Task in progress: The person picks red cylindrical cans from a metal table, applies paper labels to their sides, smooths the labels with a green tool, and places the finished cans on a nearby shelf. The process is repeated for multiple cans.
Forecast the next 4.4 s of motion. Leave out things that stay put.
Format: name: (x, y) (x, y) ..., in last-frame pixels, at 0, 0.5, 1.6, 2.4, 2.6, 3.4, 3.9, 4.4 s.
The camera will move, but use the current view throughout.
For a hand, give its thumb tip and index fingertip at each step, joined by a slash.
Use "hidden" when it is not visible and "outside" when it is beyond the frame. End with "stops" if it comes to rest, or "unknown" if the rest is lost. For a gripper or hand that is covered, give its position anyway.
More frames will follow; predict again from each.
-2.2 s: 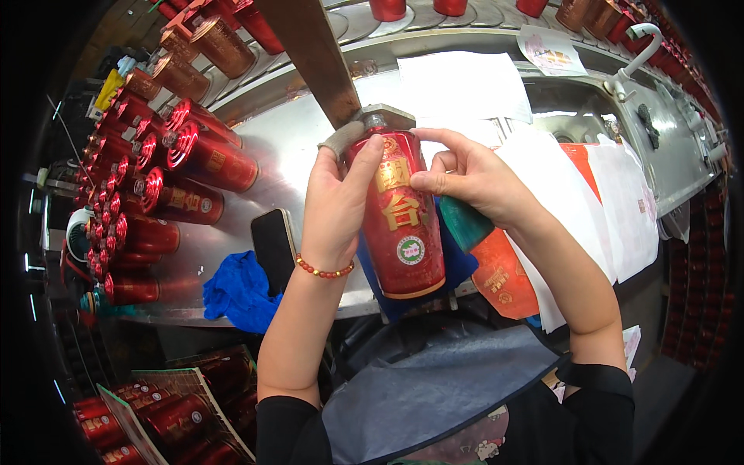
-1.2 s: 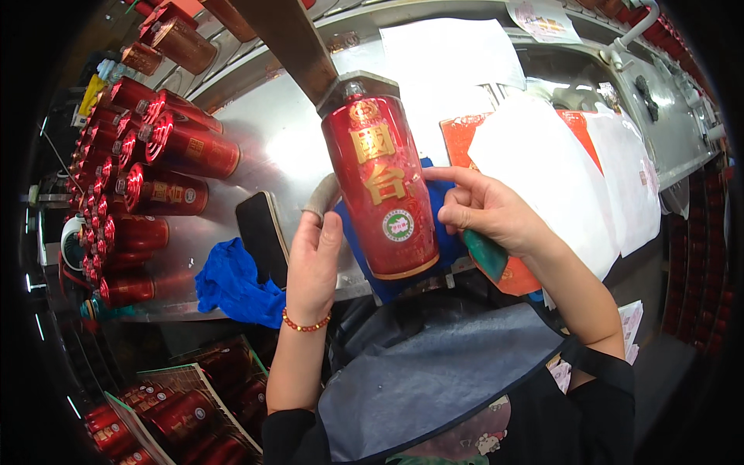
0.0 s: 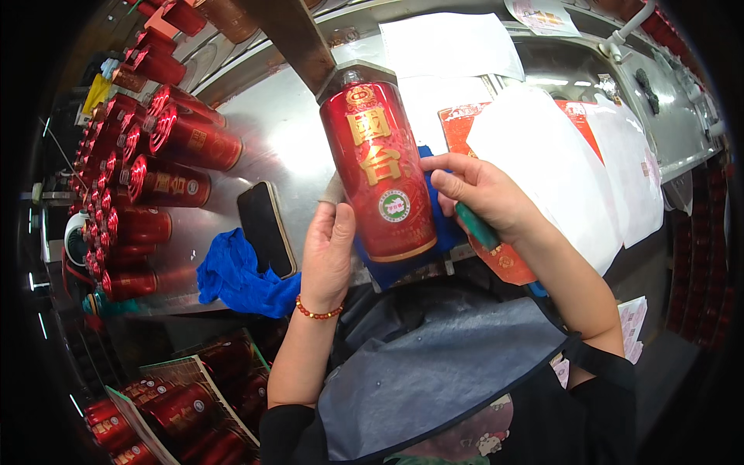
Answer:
green plastic scraper: (477, 226) (463, 204) (479, 231) (482, 244) (477, 259) (448, 214) (453, 218) (398, 276)
left hand: (350, 203)/(353, 171) (355, 182)/(351, 153) (363, 181)/(352, 151) (358, 198)/(354, 158) (353, 193)/(355, 157) (429, 267)/(335, 159) (435, 242)/(342, 154) (431, 237)/(351, 161)
right hand: (428, 181)/(415, 172) (416, 150)/(404, 145) (421, 195)/(416, 157) (433, 204)/(421, 172) (427, 231)/(418, 174) (471, 221)/(454, 204) (471, 259)/(429, 237) (444, 263)/(399, 248)

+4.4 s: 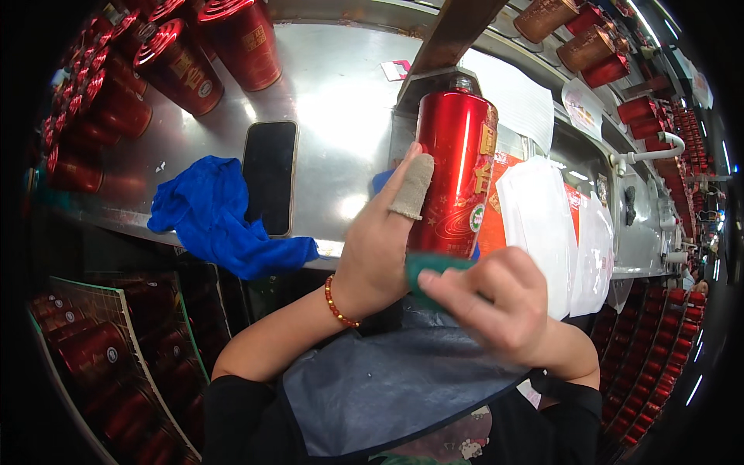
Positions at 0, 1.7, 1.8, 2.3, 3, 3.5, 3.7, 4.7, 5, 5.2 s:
red bottle with gold characters: (451, 171) (443, 172) (443, 172) (445, 167) (443, 173) (441, 174) (440, 175) (434, 171) (445, 168) (452, 166)
green plastic scraper: (432, 277) (516, 152) (517, 148) (502, 102) (505, 119) (508, 102) (490, 142) (507, 182) (503, 194) (514, 204)
left hand: (453, 250)/(429, 151) (461, 144)/(421, 85) (462, 146)/(420, 86) (462, 149)/(423, 88) (452, 151)/(413, 92) (442, 168)/(408, 105) (428, 182)/(389, 110) (413, 224)/(383, 139) (444, 248)/(435, 178) (468, 241)/(466, 168)
right hand: (473, 278)/(455, 251) (526, 146)/(518, 115) (524, 142)/(517, 113) (499, 114)/(493, 95) (508, 132)/(504, 110) (506, 114)/(505, 92) (492, 144)/(494, 130) (511, 176)/(504, 168) (509, 190)/(506, 189) (520, 200)/(518, 201)

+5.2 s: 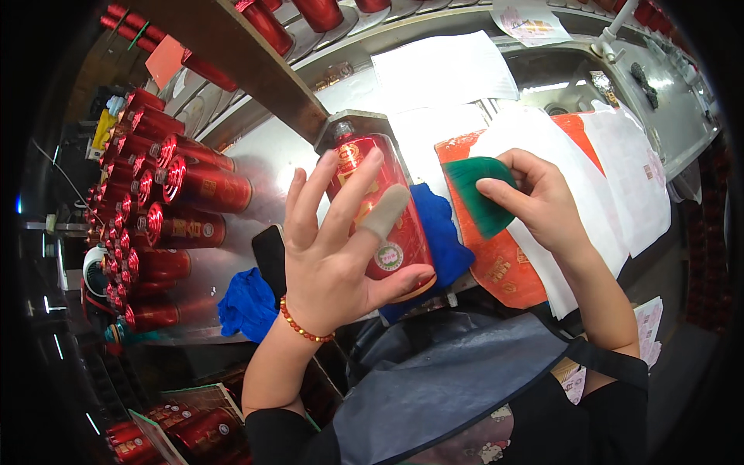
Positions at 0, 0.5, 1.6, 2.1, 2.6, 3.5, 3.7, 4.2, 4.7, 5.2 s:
green plastic scraper: (479, 192) (439, 203) (424, 336) (404, 324) (412, 326) (415, 119) (446, 129) (465, 144) (470, 147) (414, 146)
left hand: (427, 265)/(391, 200) (415, 295)/(381, 236) (435, 273)/(352, 200) (427, 271)/(355, 212) (426, 281)/(358, 213) (385, 254)/(325, 192) (375, 195)/(334, 159) (361, 181)/(329, 154) (339, 180)/(329, 152) (337, 174)/(333, 150)
right hand: (482, 185)/(486, 184) (443, 208)/(440, 191) (457, 324)/(425, 323) (444, 324)/(397, 315) (448, 321)/(408, 315) (415, 134)/(409, 108) (448, 144)/(446, 121) (468, 161)/(461, 139) (470, 162)/(464, 143) (405, 157)/(406, 134)

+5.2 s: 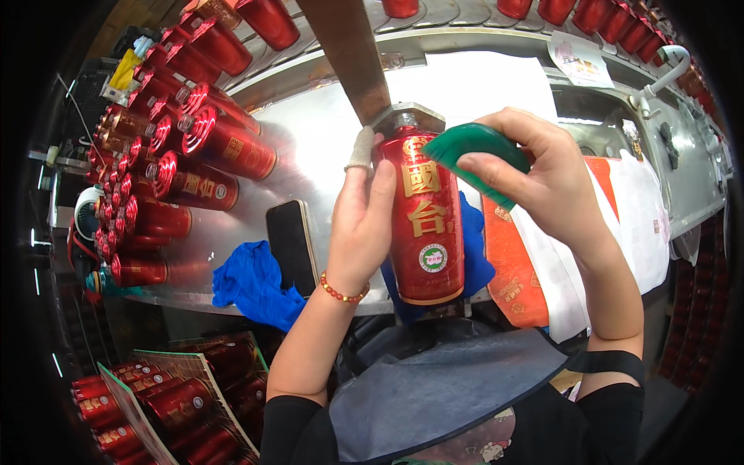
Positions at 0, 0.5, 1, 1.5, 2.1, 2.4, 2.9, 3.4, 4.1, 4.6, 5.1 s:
green plastic scraper: (477, 157) (422, 299) (509, 170) (514, 178) (578, 239) (575, 219) (584, 226) (484, 209) (453, 239) (457, 185) (443, 300)
crumpled blue cloth: (252, 285) (252, 285) (252, 285) (280, 296) (425, 243) (425, 232) (413, 197) (253, 265) (245, 246) stops
left hand: (386, 164)/(379, 139) (359, 191)/(373, 168) (318, 243)/(294, 209) (248, 267)/(245, 257) (456, 301)/(468, 249) (453, 286)/(475, 245) (455, 279)/(472, 252) (213, 265)/(211, 238) (464, 310)/(382, 192) (464, 306)/(378, 188) (455, 286)/(391, 195)
right hand: (468, 165)/(469, 144) (454, 300)/(422, 301) (506, 167)/(505, 155) (510, 188)/(513, 173) (574, 246)/(582, 233) (572, 225)/(579, 213) (579, 233)/(585, 221) (505, 213)/(490, 193) (479, 238)/(462, 218) (484, 189)/(457, 170) (488, 310)/(456, 283)

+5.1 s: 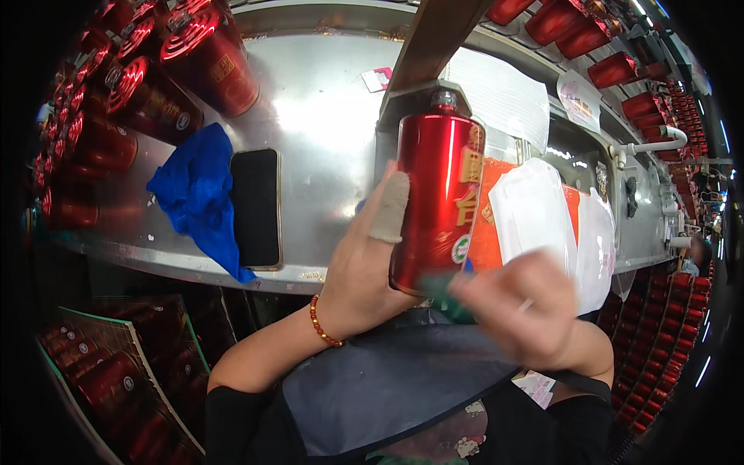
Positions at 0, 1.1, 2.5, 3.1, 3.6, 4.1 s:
green plastic scraper: (445, 294) (433, 333) (482, 183) (458, 200) (459, 203) (427, 295)
left hand: (444, 279)/(408, 171) (434, 110)/(424, 117) (442, 97)/(456, 120) (444, 98)/(459, 122) (445, 98)/(460, 125) (451, 98)/(461, 122)
right hand: (484, 308)/(469, 279) (460, 314)/(446, 316) (499, 199)/(490, 169) (488, 205)/(477, 177) (486, 213)/(472, 188) (468, 288)/(452, 274)

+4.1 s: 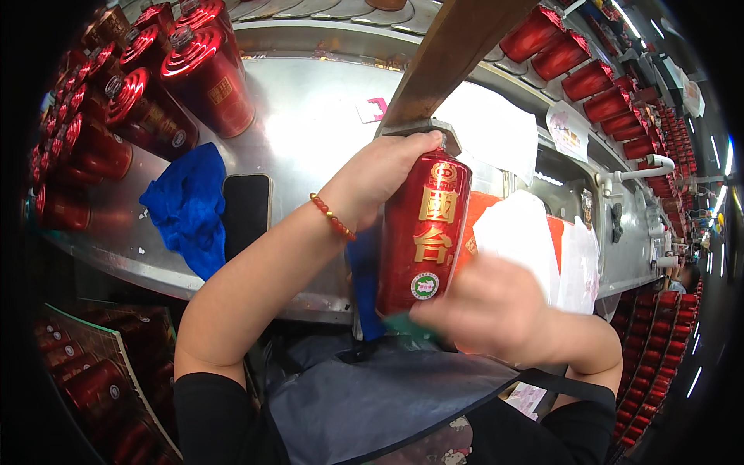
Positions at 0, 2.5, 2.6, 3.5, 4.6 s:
green plastic scraper: (409, 325) (531, 27) (527, 13) (528, 64) (467, 275)
plain red bottle: hidden outside outside (505, 25) (392, 249)
right hand: (449, 319)/(433, 307) (539, 1)/(539, 17) outside/(547, 6) outside (423, 231)/(421, 178)

